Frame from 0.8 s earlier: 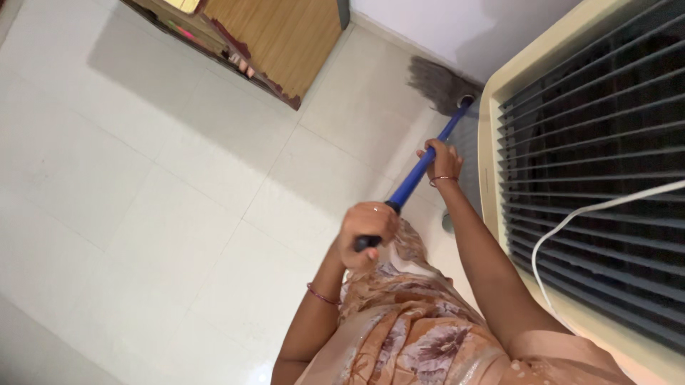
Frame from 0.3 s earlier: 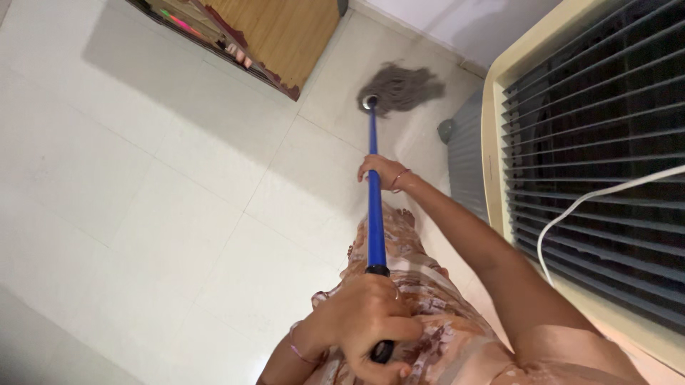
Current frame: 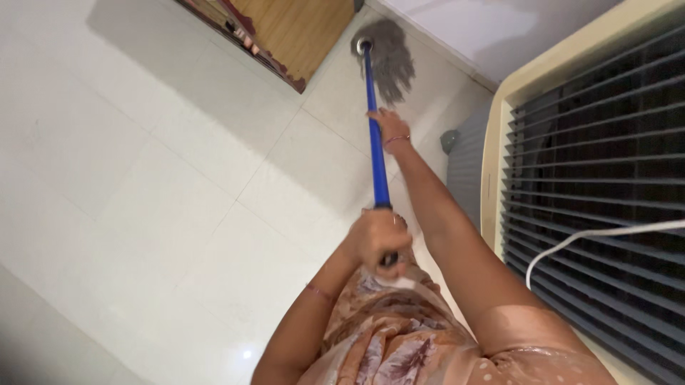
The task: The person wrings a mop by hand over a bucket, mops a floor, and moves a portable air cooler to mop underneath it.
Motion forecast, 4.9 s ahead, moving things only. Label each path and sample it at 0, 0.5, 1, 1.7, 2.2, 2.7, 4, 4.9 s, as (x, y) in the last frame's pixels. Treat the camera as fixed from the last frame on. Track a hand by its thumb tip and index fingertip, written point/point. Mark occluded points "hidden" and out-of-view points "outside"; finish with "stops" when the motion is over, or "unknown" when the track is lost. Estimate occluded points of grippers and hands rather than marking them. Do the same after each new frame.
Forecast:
blue-handled string mop: (372, 112) (335, 165) (361, 203) (401, 213) (293, 300) (325, 354) (218, 344) (225, 87)
left hand: (398, 269)/(391, 251) (330, 331)/(336, 313) outside outside/(345, 378) outside outside outside (227, 179)/(207, 163)
right hand: (379, 132)/(368, 120) (330, 189)/(337, 178) (348, 221)/(355, 215) (384, 211)/(387, 208) (299, 277)/(294, 279) (329, 307)/(333, 306) (258, 297)/(255, 293) (210, 67)/(211, 54)

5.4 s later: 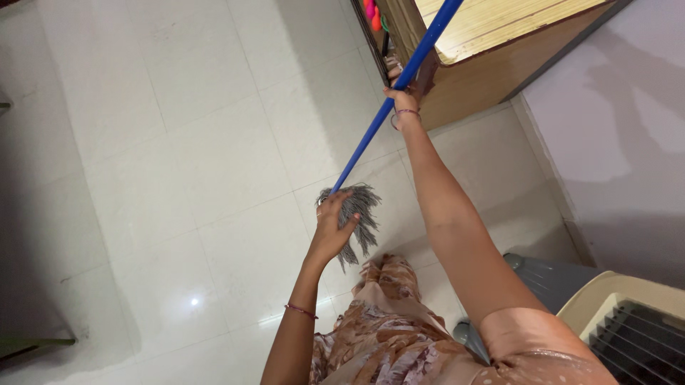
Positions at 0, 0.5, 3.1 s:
cream and grey portable air cooler: (610, 329) (610, 329) outside
left hand: (358, 217)/(351, 193) (396, 206)/(391, 179) outside
right hand: (385, 89)/(396, 82) (404, 107)/(429, 89) outside

